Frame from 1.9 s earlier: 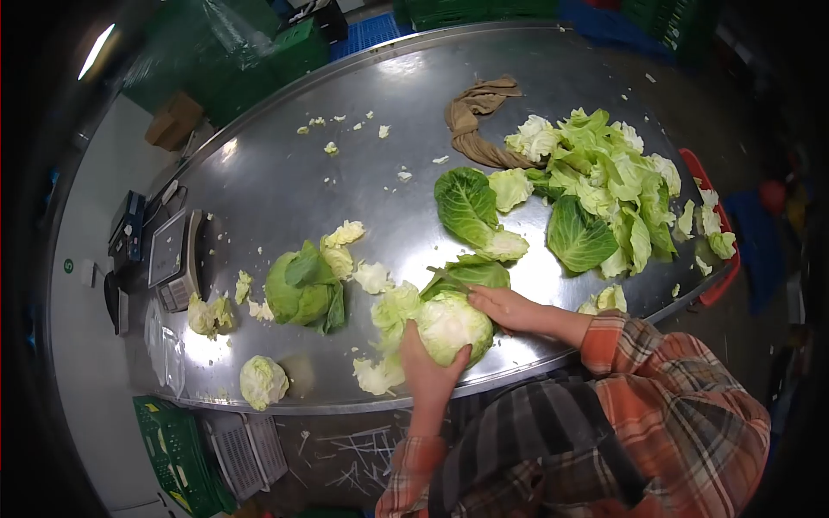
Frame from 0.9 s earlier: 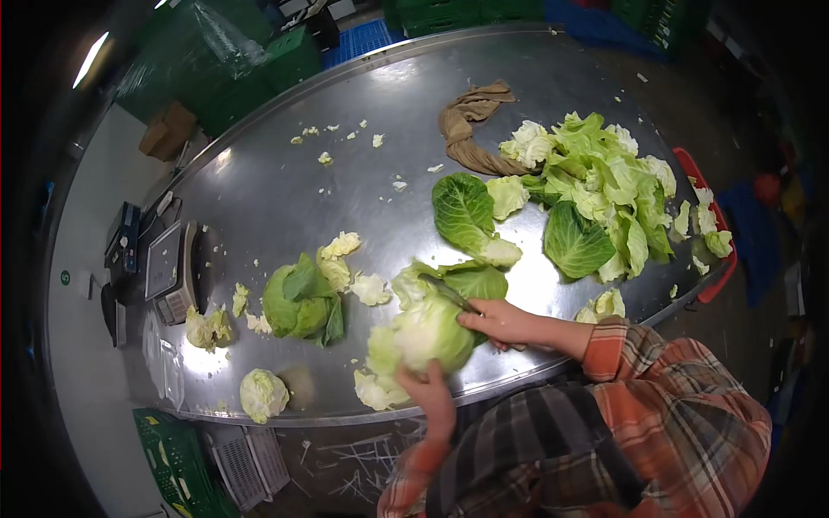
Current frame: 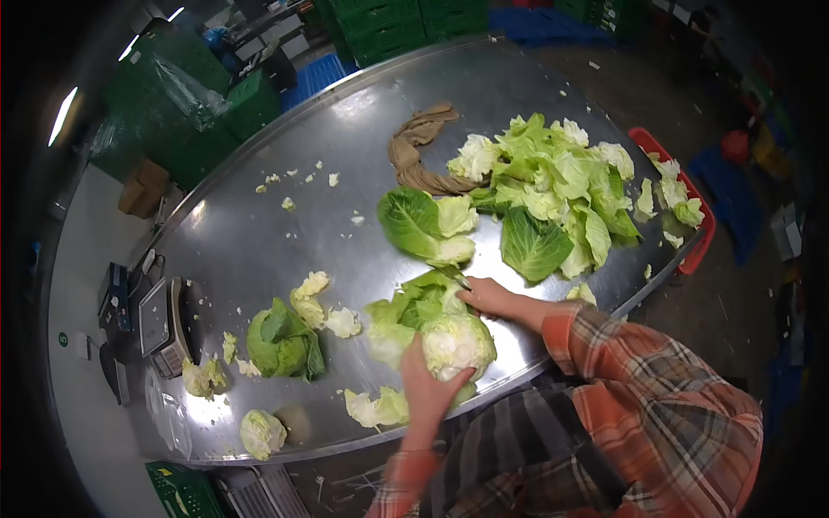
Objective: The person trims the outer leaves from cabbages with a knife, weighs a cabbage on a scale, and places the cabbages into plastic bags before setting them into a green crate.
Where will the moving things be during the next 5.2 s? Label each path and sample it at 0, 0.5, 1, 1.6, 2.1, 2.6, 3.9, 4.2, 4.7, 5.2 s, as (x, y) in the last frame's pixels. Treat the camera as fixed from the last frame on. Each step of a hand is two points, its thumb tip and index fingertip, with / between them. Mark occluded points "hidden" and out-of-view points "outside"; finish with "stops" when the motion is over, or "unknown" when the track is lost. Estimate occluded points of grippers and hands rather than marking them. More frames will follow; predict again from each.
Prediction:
knife: (459, 281) (470, 311) (484, 280) (446, 312) (488, 275) (481, 262) hidden (478, 280) (457, 282) (469, 257)
pale green cabbage: (456, 347) (463, 331) (430, 357) (452, 339) (455, 359) (420, 352) (459, 326) (463, 319) (451, 339) (421, 348)
left hand: (470, 368)/(421, 338) (475, 338)/(429, 324) (414, 388)/(399, 374) (474, 356)/(419, 337) (467, 387)/(422, 351) (421, 345)/(381, 336) (481, 354)/(426, 316) (483, 345)/(432, 310) (475, 359)/(414, 325) (412, 346)/(394, 336)
right hand: (458, 295)/(464, 292) (484, 321)/(488, 304) (479, 305)/(493, 293) (455, 320)/(455, 300) (479, 302)/(487, 301) (475, 312)/(488, 260) (477, 315)/(479, 278) (481, 298)/(479, 286) (463, 308)/(468, 290) (461, 285)/(478, 249)

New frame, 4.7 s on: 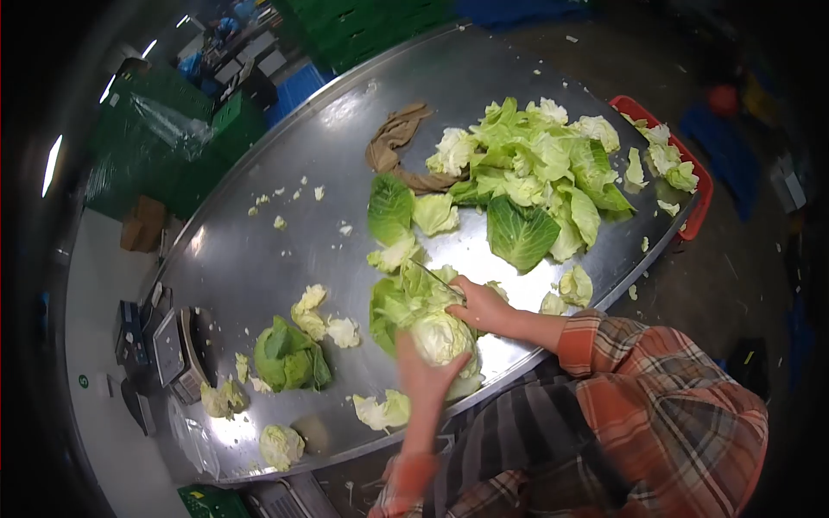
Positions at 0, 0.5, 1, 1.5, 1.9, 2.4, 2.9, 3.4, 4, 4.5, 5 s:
knife: (443, 281) (455, 253) (413, 297) (412, 309) (410, 319) (465, 254) (439, 277) (413, 306) (398, 342) (381, 374) (386, 335)
pale green cabbage: (442, 338) (415, 350) (418, 349) (418, 351) (425, 347) (413, 366) (405, 395) (422, 399) (400, 400) (305, 429) (303, 436)
bunch of loose cabbage leaves: (412, 298) (412, 298) (412, 298) (412, 298) (412, 298) (412, 298) (412, 298) (412, 298) (412, 298) (412, 298) (483, 241)
left hand: (468, 355)/(405, 328) (404, 349)/(389, 340) (393, 350)/(397, 342) (452, 361)/(396, 353) (454, 353)/(399, 342) (396, 381)/(394, 361) (362, 418)/(382, 370) (418, 387)/(413, 364) (370, 402)/(387, 372) (309, 424)/(286, 425) (260, 357)/(270, 353)
right hand: (452, 306)/(455, 288) (449, 283)/(464, 244) (431, 323)/(424, 310) (417, 355)/(417, 317) (419, 333)/(434, 321) (458, 288)/(468, 253) (444, 325)/(450, 313) (420, 340)/(420, 330) (420, 377)/(394, 353) (395, 388)/(392, 370) (437, 278)/(435, 276)

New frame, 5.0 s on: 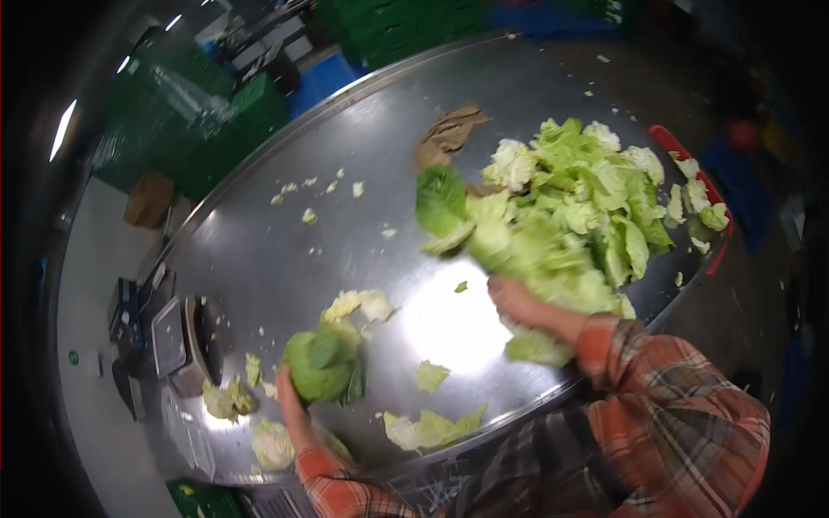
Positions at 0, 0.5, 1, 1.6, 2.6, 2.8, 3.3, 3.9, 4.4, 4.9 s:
knife: (444, 357) (457, 313) (501, 288) (512, 367) (491, 351) (485, 356) (497, 314) (448, 327) (474, 299) (487, 347)
large green cabbage: (323, 364) (411, 376) (467, 382) (465, 375) (459, 384) (458, 394) (456, 372) (459, 364) (462, 392) (489, 381)
bunch of loose cabbage leaves: (551, 265) (596, 284) stops
left hand: (284, 367)/(292, 361) (428, 398)/(381, 371) (467, 410)/(429, 376) (461, 385)/(422, 373) (460, 411)/(417, 388) (444, 426)/(409, 403) (447, 379)/(418, 370) (458, 369)/(425, 367) (450, 404)/(417, 390) (493, 390)/(446, 380)
right hand: (493, 298)/(490, 294) (485, 351)/(475, 322) (496, 313)/(512, 302) (518, 377)/(523, 362) (503, 366)/(499, 350) (502, 376)/(487, 351) (517, 336)/(512, 316) (468, 332)/(465, 321) (481, 317)/(487, 303) (505, 362)/(500, 336)

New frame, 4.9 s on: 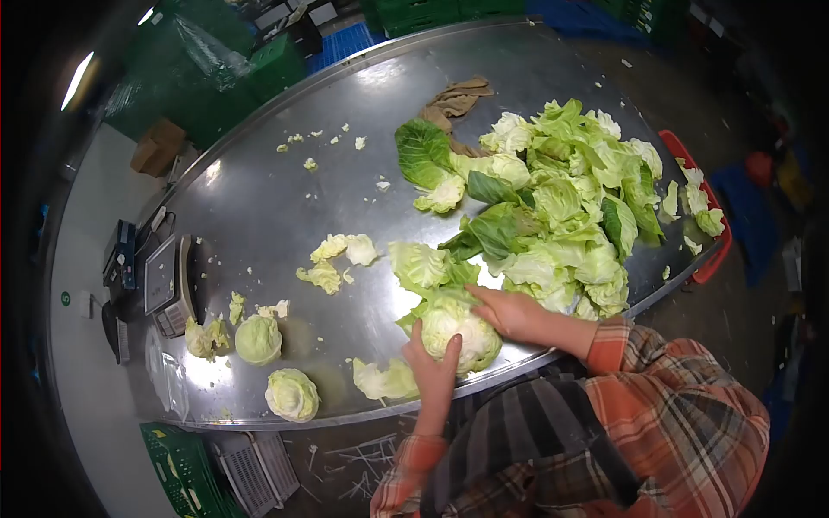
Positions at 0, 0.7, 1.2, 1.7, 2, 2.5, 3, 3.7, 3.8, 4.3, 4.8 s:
knife: (460, 297) (487, 275) (503, 286) (494, 286) (511, 265) (511, 275) (464, 281) (466, 240) (479, 251) (428, 302) (447, 248)
large green cabbage: (459, 333) (470, 330) (484, 322) (486, 312) (494, 305) (480, 324) (459, 312) (447, 322) (430, 323) (436, 323) (453, 334)
left hand: (461, 341)/(416, 325) (468, 339)/(426, 323) (478, 346)/(425, 324) (503, 336)/(443, 308) (507, 332)/(457, 298) (498, 347)/(435, 324) (461, 322)/(418, 309) (443, 346)/(402, 320) (423, 345)/(387, 335) (463, 331)/(403, 325) (478, 363)/(415, 339)
right hand: (476, 313)/(475, 289) (498, 292)/(497, 286) (521, 306)/(517, 291) (514, 302)/(514, 282) (513, 279)/(513, 281) (513, 301)/(521, 292) (489, 284)/(481, 260) (476, 249)/(489, 246) (489, 265)/(499, 259) (449, 308)/(442, 277) (455, 277)/(460, 265)

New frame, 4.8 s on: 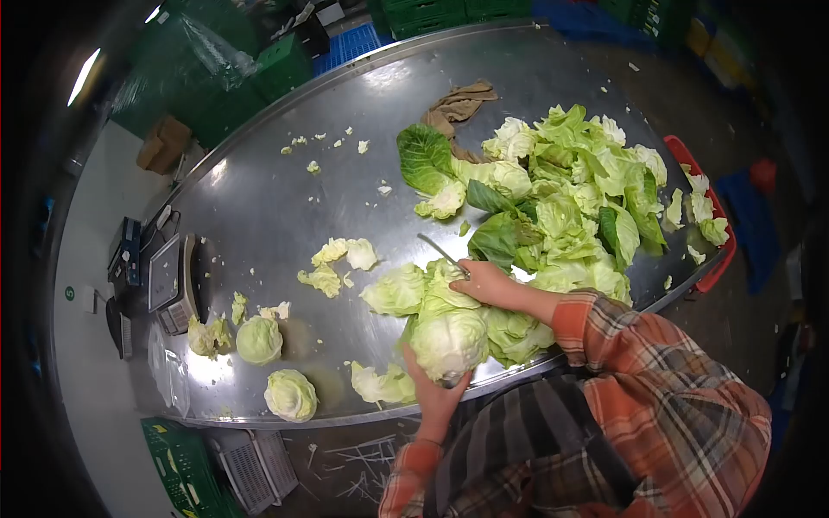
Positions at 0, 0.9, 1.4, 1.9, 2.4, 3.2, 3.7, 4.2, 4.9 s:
knife: (446, 255) (474, 231) (454, 273) (428, 324) (451, 266) (427, 333) (409, 300) (445, 244) (413, 269)
large green cabbage: (448, 342) (410, 357) (425, 338) (430, 337) (436, 343) (437, 345) (440, 342) (403, 363) (372, 400)
left hand: (473, 370)/(411, 345) (384, 355)/(390, 341) (415, 360)/(377, 348) (448, 352)/(393, 339) (453, 375)/(403, 357) (457, 358)/(398, 354) (461, 360)/(402, 345) (413, 368)/(365, 350) (337, 429)/(352, 387)
right hand: (452, 284)/(458, 273) (474, 260)/(479, 251) (455, 333)/(447, 306) (450, 335)/(451, 307) (455, 295)/(464, 274) (449, 332)/(438, 294) (423, 318)/(431, 300) (446, 270)/(450, 270) (418, 295)/(420, 258)

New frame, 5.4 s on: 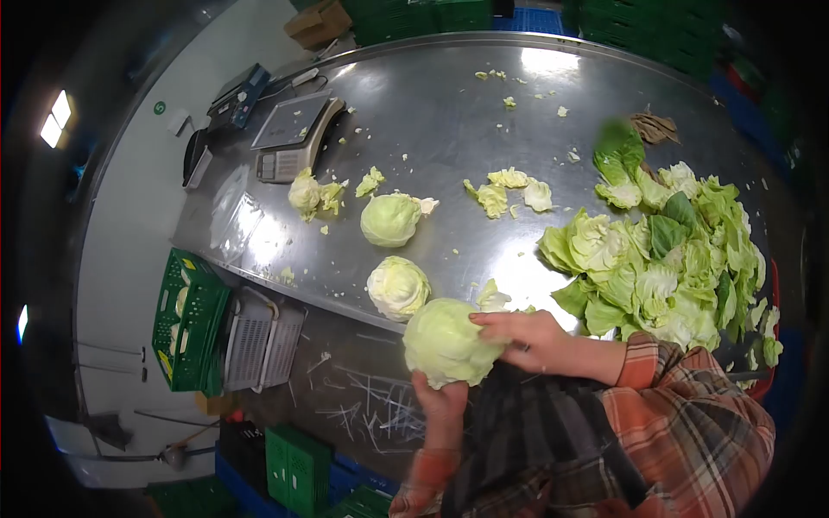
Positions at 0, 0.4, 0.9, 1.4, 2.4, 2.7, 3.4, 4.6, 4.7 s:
knife: (581, 224) (553, 219) (509, 283) (305, 393) (250, 293) (214, 292) (296, 244) (258, 221) (258, 221)
large green cabbage: (452, 343) (440, 365) (428, 356) (335, 393) (253, 361) (242, 312) (214, 250) (267, 126) (267, 129)
left hand: (412, 368)/(426, 333) (394, 376)/(427, 315) (411, 343)/(452, 327) (302, 407)/(324, 374) (231, 375)/(249, 342) (223, 322)/(242, 306) (199, 249)/(225, 234) (247, 239)/(246, 235) (247, 236)/(246, 233)
right hand: (496, 357)/(478, 322) (531, 262)/(543, 276) (520, 308)/(530, 292) (355, 390)/(306, 375) (278, 296)/(257, 289) (242, 295)/(220, 279) (302, 259)/(304, 241) (267, 147)/(261, 128) (266, 179)/(261, 167)

